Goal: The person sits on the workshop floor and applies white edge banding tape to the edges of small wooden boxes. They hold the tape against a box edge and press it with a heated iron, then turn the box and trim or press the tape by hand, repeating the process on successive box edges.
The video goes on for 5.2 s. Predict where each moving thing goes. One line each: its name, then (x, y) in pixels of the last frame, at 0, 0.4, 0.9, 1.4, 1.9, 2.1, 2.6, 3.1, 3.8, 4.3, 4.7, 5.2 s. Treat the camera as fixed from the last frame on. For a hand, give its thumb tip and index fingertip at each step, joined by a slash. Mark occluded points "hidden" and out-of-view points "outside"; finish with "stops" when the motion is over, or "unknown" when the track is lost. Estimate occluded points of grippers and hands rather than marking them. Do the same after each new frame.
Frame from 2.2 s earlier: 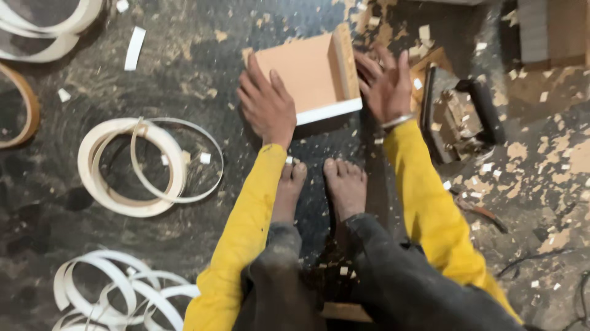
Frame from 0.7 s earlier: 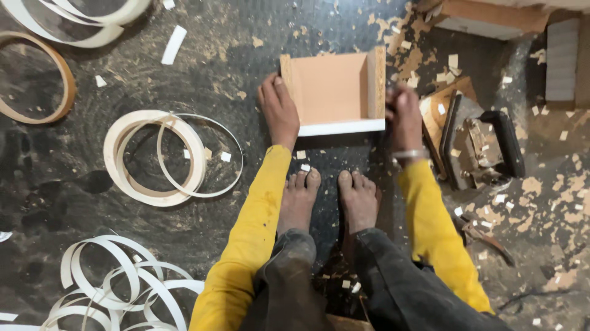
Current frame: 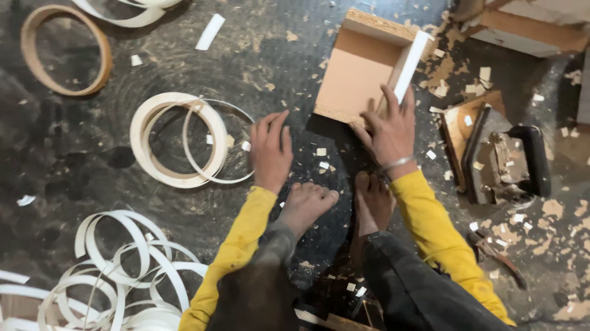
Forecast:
small wooden box with white edging: (369, 72) (365, 94) stops
iron with black handle: (505, 158) (505, 158) (505, 158) (505, 158) (505, 158) (505, 158) (494, 169) (412, 165) (379, 155) (363, 148) (359, 145) (359, 142)
coiled white edge banding strip: (221, 141) (213, 145) (237, 131) (260, 146) (266, 146) (266, 145) (264, 144) (260, 144) (248, 142) (258, 145) (255, 141) (238, 134)
left hand: (284, 128)/(284, 110) (323, 212)/(333, 203) (367, 149)/(386, 138) (369, 157)/(382, 144) (371, 154)/(376, 141) (370, 152)/(374, 141) (370, 152)/(372, 142) (366, 152)/(368, 141) (331, 149)/(328, 139) (322, 149)/(323, 137) (324, 143)/(323, 135) (326, 144)/(316, 134)
right hand: (358, 128)/(367, 111) (373, 146)/(380, 124) (413, 153)/(424, 134) (397, 154)/(400, 142) (398, 154)/(407, 143) (450, 147)/(476, 140) (496, 157)/(508, 154) (411, 157)/(426, 150) (375, 147)/(391, 139) (356, 143)/(378, 138) (354, 141)/(373, 135) (351, 137)/(372, 134)

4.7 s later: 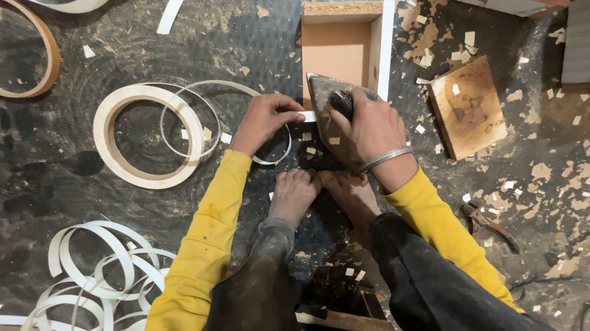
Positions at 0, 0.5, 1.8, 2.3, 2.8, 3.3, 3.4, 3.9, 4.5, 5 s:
small wooden box with white edging: (346, 52) (346, 52) (346, 52) (346, 52) (346, 52) (341, 51) (340, 49) (344, 60) stops
iron with black handle: (339, 116) (341, 112) (479, 129) (497, 121) stops
coiled white edge banding strip: (221, 122) (201, 116) (211, 133) (211, 127) (194, 142) (186, 118) stops
left hand: (300, 117)/(299, 108) (303, 119)/(291, 109) (301, 115)/(290, 117) (316, 114)/(311, 115) (270, 111)/(261, 105) (322, 67)/(318, 74) (323, 66)/(317, 72) (323, 68)/(317, 73) stops
right hand: (333, 110)/(354, 102) (330, 107)/(353, 101) (390, 137)/(396, 124) (336, 151)/(349, 116) (343, 133)/(348, 105) (332, 122)/(345, 74) (337, 99)/(350, 58) (359, 79)/(386, 47) (390, 76)/(402, 43) (389, 93)/(382, 94)

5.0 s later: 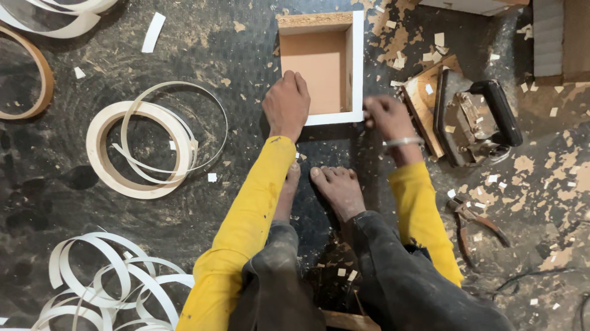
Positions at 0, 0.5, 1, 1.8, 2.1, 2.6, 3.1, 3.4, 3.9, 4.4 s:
small wooden box with white edging: (322, 68) (322, 68) (322, 68) (323, 69) (324, 69) (327, 69) (327, 70) (328, 70) (318, 83) (323, 83)
left hand: (298, 74)/(293, 84) (300, 75)/(295, 84) (300, 78)/(296, 86) (302, 77)/(296, 87) (302, 77)/(296, 86) (299, 77)/(294, 86) (298, 78)/(294, 86) (299, 78)/(294, 87) (318, 119)/(317, 118) (270, 104)/(257, 84)
right hand: (369, 96)/(362, 97) (363, 115)/(366, 118) (360, 116)/(363, 118) (360, 115)/(367, 117) (365, 113)/(372, 115) (367, 116)/(365, 119) (362, 114)/(368, 115) (368, 108)/(366, 121) (382, 114)/(384, 108) (325, 69)/(332, 30)

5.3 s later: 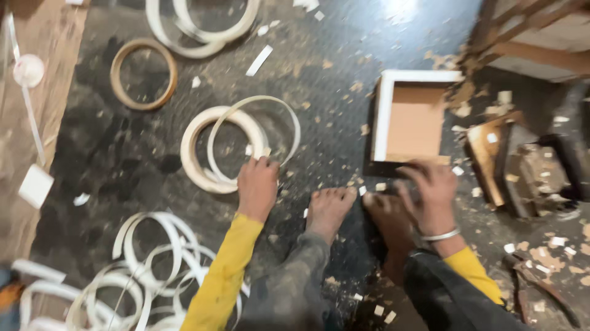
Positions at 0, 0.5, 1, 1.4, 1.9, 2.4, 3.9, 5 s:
iron with black handle: (539, 173) (539, 173) (539, 173) (539, 173) (539, 173) (539, 173) (431, 159) (416, 149)
coiled white edge banding strip: (254, 140) (254, 142) (261, 152) (263, 149) (261, 151) (262, 150) (258, 148) (252, 151)
left hand: (279, 171)/(277, 167) (379, 152)/(380, 155) (403, 165)/(404, 155) (395, 165)/(395, 160) (394, 167)/(399, 160) (390, 166)/(395, 164) (375, 163)/(376, 156) (364, 151)/(357, 141)
right hand: (396, 186)/(402, 167) (419, 162)/(417, 144) (421, 168)/(421, 154) (430, 176)/(436, 164) (432, 177)/(436, 165) (522, 165)/(562, 151) (423, 148)/(453, 153) (406, 139)/(434, 146)

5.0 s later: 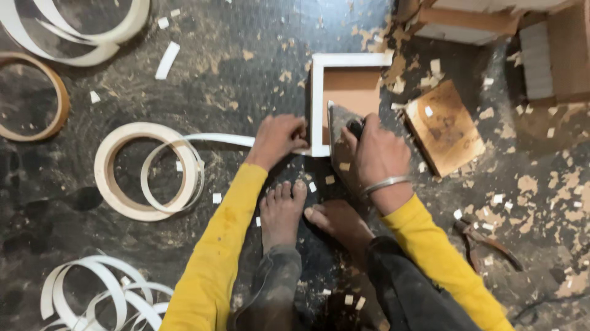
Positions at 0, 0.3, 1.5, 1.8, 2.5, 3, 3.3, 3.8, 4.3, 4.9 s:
small wooden box with white edging: (347, 97) (347, 97) (347, 97) (347, 97) (347, 97) (347, 97) (347, 97) (347, 97) (345, 97) (325, 110)
iron with black handle: (354, 140) (346, 140) (356, 150) (349, 141) (420, 146) (462, 145) stops
coiled white edge banding strip: (183, 167) (180, 164) (179, 170) (179, 172) (197, 170) (180, 171) (176, 176) (186, 202) (184, 197) (184, 197)
left hand: (306, 145)/(297, 135) (303, 144)/(297, 136) (288, 153)/(286, 144) (270, 152)/(268, 145) (313, 162)/(315, 147) (308, 154)/(300, 150) (323, 169)/(314, 150) (268, 153)/(262, 143) (325, 117)/(303, 93) (313, 118)/(283, 100)
right hand: (343, 131)/(372, 133) (336, 142)/(357, 133) (331, 154)/(351, 140) (298, 158)/(308, 142) (407, 137)/(420, 129) (343, 167)/(333, 150) (330, 182)/(322, 158) (319, 189)/(320, 155) (333, 139)/(345, 109) (326, 139)/(338, 107)

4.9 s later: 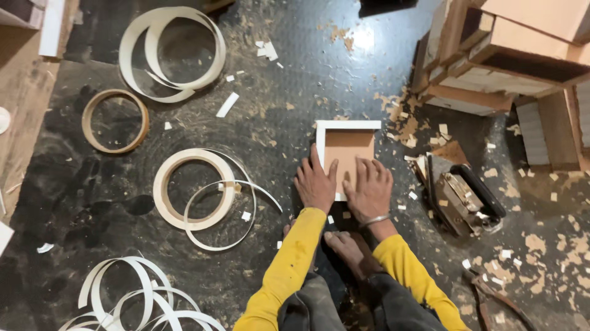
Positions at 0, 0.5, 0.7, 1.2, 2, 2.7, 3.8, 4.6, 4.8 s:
small wooden box with white edging: (347, 156) (346, 160) (345, 162) (345, 154) (349, 164) outside hidden hidden hidden
small wooden box with bare edges: hidden hidden hidden hidden outside outside (342, 143) (339, 163) (328, 186)
left hand: (336, 162)/(312, 145) (327, 159)/(312, 150) (315, 162)/(312, 158) (323, 162)/(312, 164) (334, 171)/(313, 155) (370, 51)/(358, 44) (316, 182)/(337, 177) (318, 181)/(290, 164) (313, 233)/(317, 217)
right hand: (345, 180)/(357, 155) (381, 171)/(378, 149) (398, 172)/(386, 154) (332, 183)/(340, 171) (352, 215)/(354, 192) (399, 218)/(413, 201) (370, 116)/(378, 100) (375, 181)/(387, 155) (395, 176)/(395, 157)

